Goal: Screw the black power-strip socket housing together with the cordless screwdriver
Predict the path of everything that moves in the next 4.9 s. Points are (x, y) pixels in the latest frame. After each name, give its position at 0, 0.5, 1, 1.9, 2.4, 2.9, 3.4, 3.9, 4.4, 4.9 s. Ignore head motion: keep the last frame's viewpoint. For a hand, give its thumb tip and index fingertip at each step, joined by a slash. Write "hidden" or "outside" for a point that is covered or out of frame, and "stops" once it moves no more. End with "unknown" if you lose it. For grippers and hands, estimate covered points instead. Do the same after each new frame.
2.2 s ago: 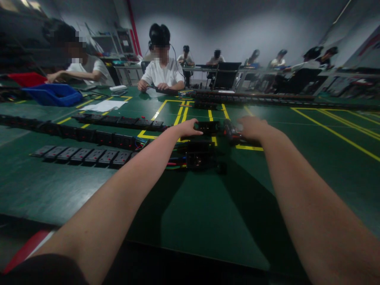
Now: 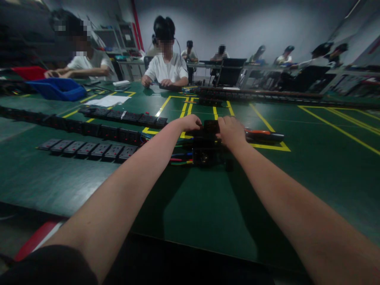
left hand: (196, 131)/(200, 130) (196, 131)/(201, 131) (198, 126)/(202, 125) (200, 125)/(201, 126) (200, 126)/(202, 126) (199, 127)/(202, 126) (199, 128)/(204, 125) (207, 133)/(210, 118) (206, 130)/(212, 118) (204, 133)/(208, 122)
right hand: (219, 133)/(218, 120) (219, 133)/(219, 123) (221, 129)/(217, 112) (222, 126)/(223, 112) (225, 124)/(223, 115) (225, 126)/(224, 115) (224, 126)/(223, 115) (223, 127)/(219, 116) (234, 125)/(234, 113) unknown

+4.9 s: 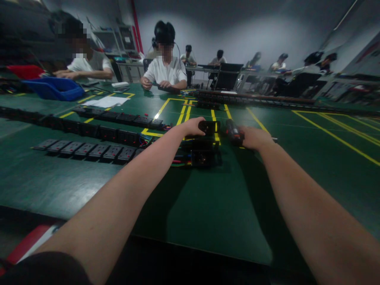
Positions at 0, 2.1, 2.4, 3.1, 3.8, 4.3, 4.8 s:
black and orange cordless screwdriver: hidden hidden (235, 121) (235, 123) (235, 123) (230, 126) (230, 128)

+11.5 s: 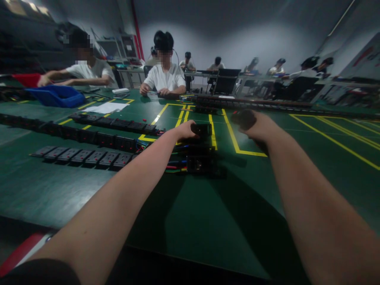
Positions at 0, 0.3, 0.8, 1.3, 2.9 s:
black and orange cordless screwdriver: (246, 121) (233, 138) (228, 141) (229, 141) hidden
left hand: (197, 138)/(197, 127) (199, 134)/(198, 121) (202, 139)/(204, 126) (202, 142)/(205, 129) (194, 138)/(201, 125)
right hand: (237, 130)/(237, 119) (233, 143)/(229, 128) (232, 145)/(224, 129) (234, 143)/(229, 130) unknown

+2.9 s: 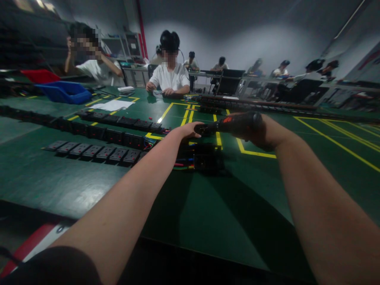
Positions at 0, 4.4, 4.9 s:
left hand: (198, 137)/(205, 124) (200, 129)/(203, 125) (201, 123)/(198, 128)

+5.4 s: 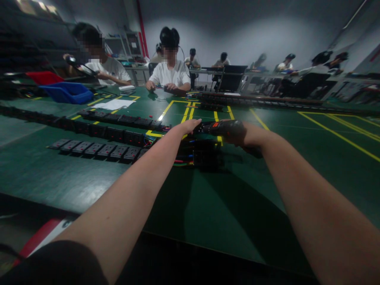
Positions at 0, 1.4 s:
right hand: (224, 142)/(214, 130) (221, 149)/(209, 133)

